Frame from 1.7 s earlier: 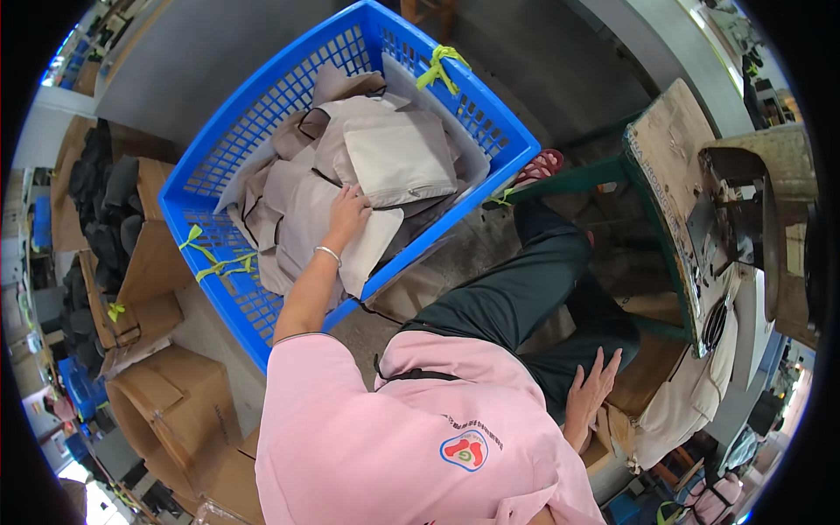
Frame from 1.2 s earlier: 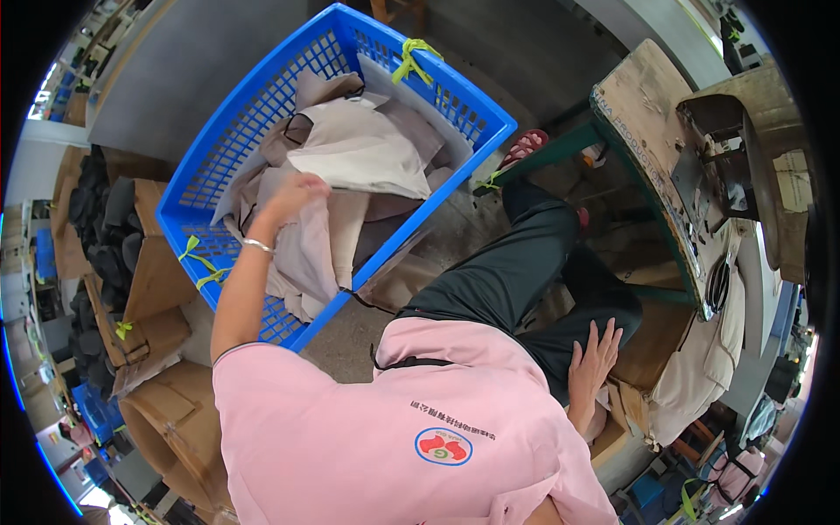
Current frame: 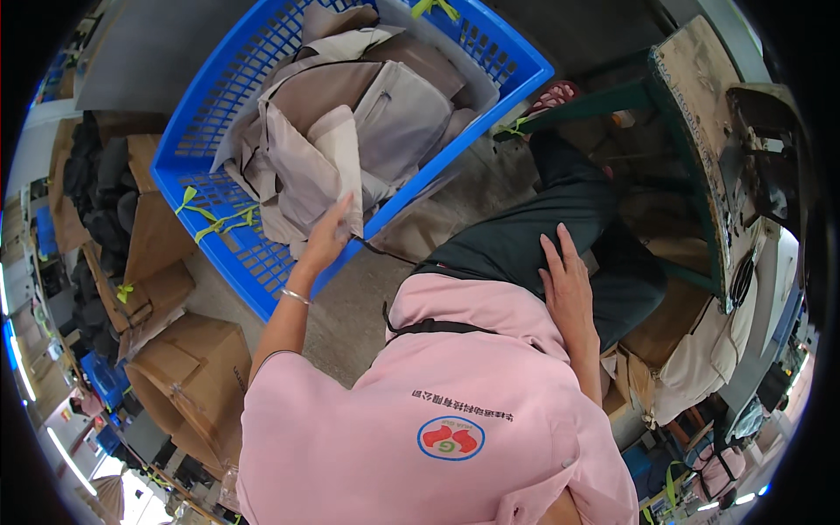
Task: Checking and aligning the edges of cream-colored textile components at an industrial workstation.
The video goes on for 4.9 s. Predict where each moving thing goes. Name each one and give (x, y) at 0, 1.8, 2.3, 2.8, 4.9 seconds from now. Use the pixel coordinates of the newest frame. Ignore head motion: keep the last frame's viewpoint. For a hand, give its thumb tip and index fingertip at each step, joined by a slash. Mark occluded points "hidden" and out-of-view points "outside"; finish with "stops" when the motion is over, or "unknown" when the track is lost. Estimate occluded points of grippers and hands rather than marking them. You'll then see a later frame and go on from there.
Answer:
chain of cream fabric panels joined by black tape: (339, 142) (348, 124) (361, 75) (466, 185) (372, 140)
left hand: (347, 239)/(351, 199) outside unknown
right hand: (547, 271)/(546, 239) (521, 242)/(534, 197) (457, 180)/(456, 156) (621, 255)/(629, 243) (555, 166)/(560, 130)

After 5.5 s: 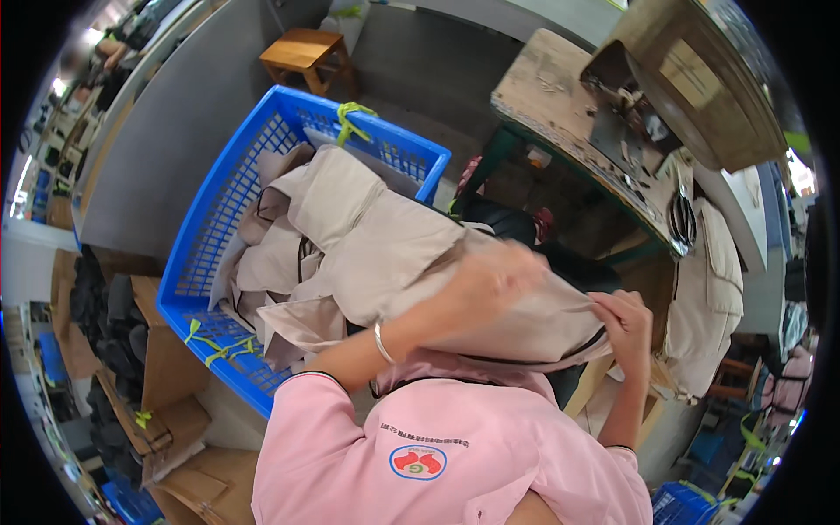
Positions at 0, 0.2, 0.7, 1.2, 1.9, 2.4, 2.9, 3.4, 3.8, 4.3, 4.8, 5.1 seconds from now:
chain of cream fabric panels joined by black tape: (394, 260) (426, 272) (437, 264) (473, 289) (485, 304) (508, 293) (517, 348) (542, 313) (508, 261) (520, 245) (522, 244) (516, 260)
cream zippered fabric panel: hidden hidden hidden hidden hidden hidden (579, 298) (595, 269) (580, 216) (581, 202) (580, 201) (596, 238)
left hand: (536, 290)/(539, 281) (516, 243)/(519, 225) (572, 290)/(561, 284) (580, 437)/(581, 424) (530, 420)/(523, 400) (341, 258)/(337, 246) (574, 243)/(586, 228) (615, 219)/(616, 208) (606, 154)/(599, 153) (616, 138)/(614, 125) (610, 138)/(603, 136) (619, 204)/(597, 199)
right hand: (595, 310)/(594, 298) (651, 347)/(650, 337) (635, 392)/(638, 384) (499, 274)/(492, 245) (610, 295)/(621, 270) (609, 306)/(618, 286) (603, 246)/(586, 242) (634, 212)/(628, 202) (643, 164)/(635, 166) (645, 151)/(640, 161) (672, 166)/(662, 164) (634, 223)/(629, 213)

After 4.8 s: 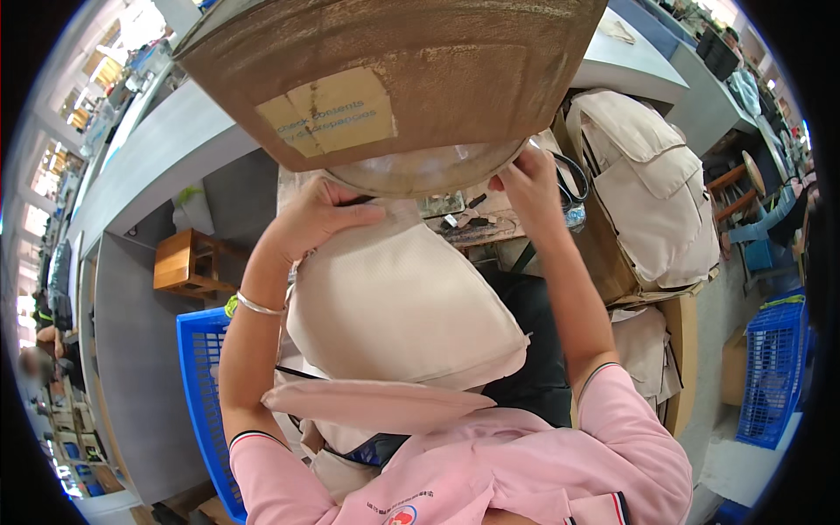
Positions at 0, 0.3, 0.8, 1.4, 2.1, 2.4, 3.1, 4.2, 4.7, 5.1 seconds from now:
chain of cream fabric panels joined by black tape: (367, 407) (372, 422) (375, 467) (385, 491) (315, 459) (314, 482) (389, 481) (420, 402) (414, 333) (408, 335)
cream zippered fabric panel: (404, 308) (440, 353) (558, 371) (564, 424) (414, 503) (390, 479) (539, 482) (568, 382) (518, 240) (517, 239)
left hand: (387, 215)/(386, 209) (439, 284)/(420, 288) (415, 381)/(407, 364) (406, 418)/(403, 405) (366, 467)/(365, 456) (405, 500)/(399, 497) (419, 424)/(422, 413) (457, 298)/(451, 288) (412, 194)/(415, 189) (401, 194)/(398, 175)
right hand: (486, 154)/(477, 159) (475, 281)/(469, 265) (628, 302)/(626, 284) (659, 328)/(652, 318) (460, 492)/(425, 490) (434, 489)/(387, 482) (478, 368)/(470, 364) (523, 287)/(520, 272) (474, 177)/(472, 175) (471, 175)/(471, 173)

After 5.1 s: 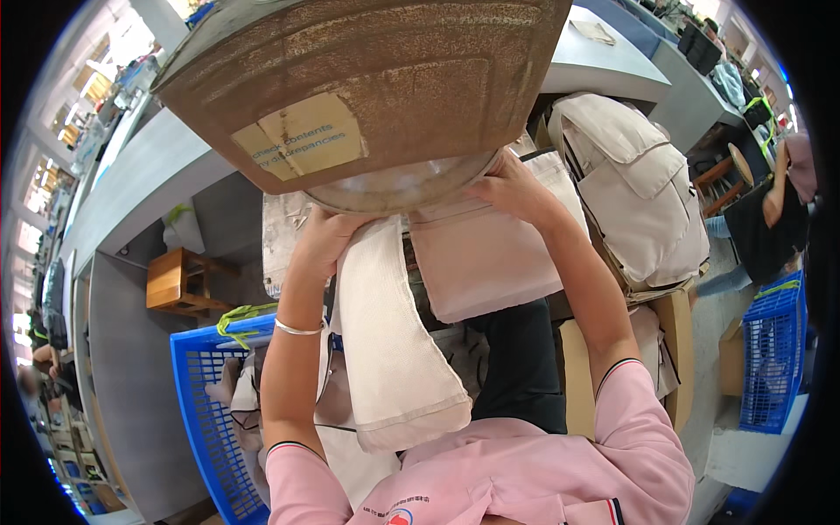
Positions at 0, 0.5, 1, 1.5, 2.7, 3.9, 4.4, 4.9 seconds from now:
chain of cream fabric panels joined by black tape: (394, 348) (360, 366) (456, 380) (457, 401) (394, 466) (408, 425) (379, 347) (379, 334)
cream zippered fabric panel: (492, 249) (547, 258) (661, 365) (649, 371) stops
cream zippered fabric panel: hidden hidden hidden hidden (537, 414) (539, 381) (504, 276) (485, 269)
left hand: (380, 209)/(377, 190) (350, 233)/(353, 231) (453, 284)/(447, 281) (522, 290)/(506, 278) (433, 409)/(436, 384) (469, 367)/(475, 352) (399, 227)/(401, 224) (382, 202)/(382, 186)
right hand: (449, 186)/(450, 185) (514, 198)/(513, 194) (689, 304)/(691, 304) (430, 345)/(421, 335) (495, 361)/(489, 356) (508, 357)/(508, 341) (441, 216)/(438, 206) (428, 196)/(414, 163)

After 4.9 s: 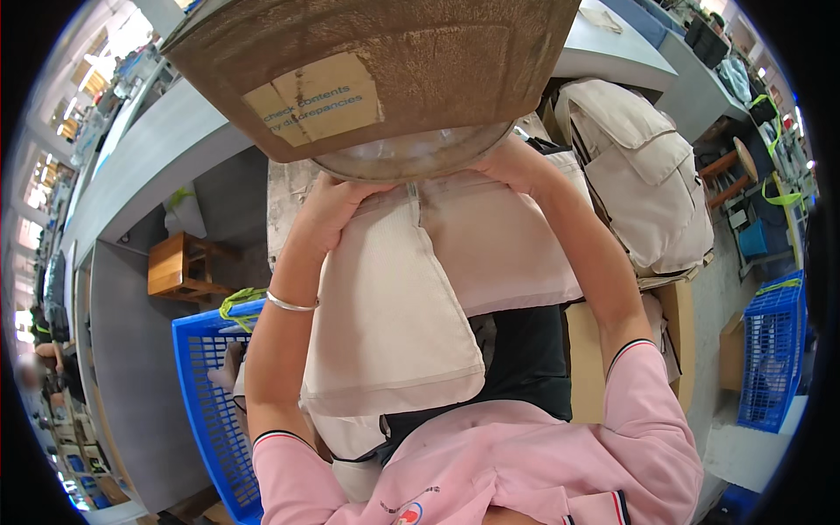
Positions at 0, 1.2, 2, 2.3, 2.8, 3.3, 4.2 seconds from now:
chain of cream fabric panels joined by black tape: (387, 315) (363, 432) (363, 438) (338, 420) (365, 377) (345, 424) (376, 270)
cream zippered fabric panel: (499, 247) (654, 340) stops
cream zippered fabric panel: hidden (507, 356) (520, 470) (524, 461) (558, 408) (525, 390) (488, 268)
left hand: (392, 180)/(391, 164) (538, 262)/(525, 268) (460, 378)/(475, 365) (494, 376)/(505, 364) (506, 343)/(505, 332) (460, 293)/(465, 291) (399, 181)/(400, 171)
right hand: (439, 174)/(424, 142) (557, 322)/(552, 299) (626, 395)/(564, 314) (523, 393)/(494, 348) (550, 393)/(532, 370) (486, 297)/(481, 283) (438, 176)/(425, 158)

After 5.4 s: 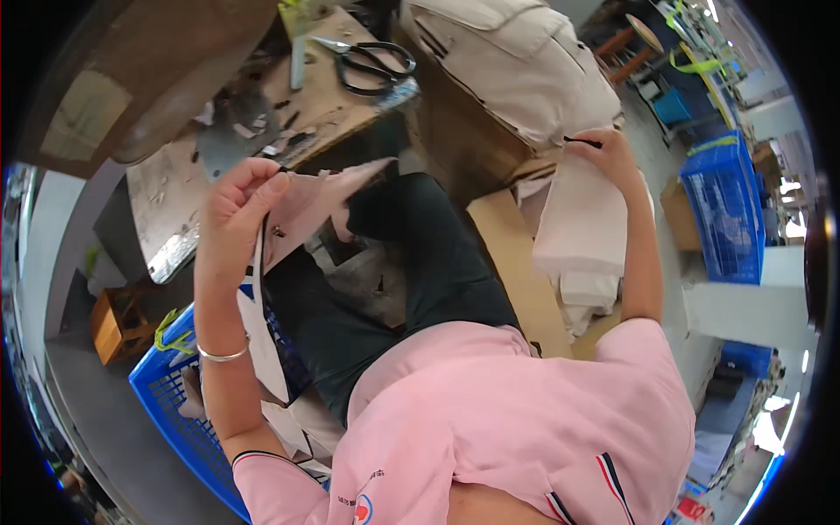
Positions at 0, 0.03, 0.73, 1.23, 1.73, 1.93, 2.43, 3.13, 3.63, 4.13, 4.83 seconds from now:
chain of cream fabric panels joined by black tape: (302, 217) (308, 214) (236, 356) (294, 414) (299, 357) (294, 353) (334, 351) (329, 291) (252, 273) (271, 238) (271, 220)
cream zippered fabric panel: (581, 217) (586, 218) (566, 270) stops
left hand: (280, 182)/(283, 179) (283, 184)/(285, 181) (339, 220)/(328, 191) (425, 283)/(421, 271) (580, 269)/(583, 247) (521, 238)/(521, 220) (442, 270)/(454, 249) (297, 216)/(308, 208) (256, 194)/(262, 190) (251, 179)/(249, 173) (219, 145)/(223, 136)
right hand: (575, 148)/(573, 141) (579, 153)/(577, 146) (308, 283)/(284, 264) (477, 230)/(456, 216) (614, 199)/(616, 188) (580, 198)/(593, 192) (478, 277)/(431, 209) (331, 223)/(336, 228) (297, 177)/(288, 174) (265, 150)/(272, 148) (249, 127)/(234, 114)

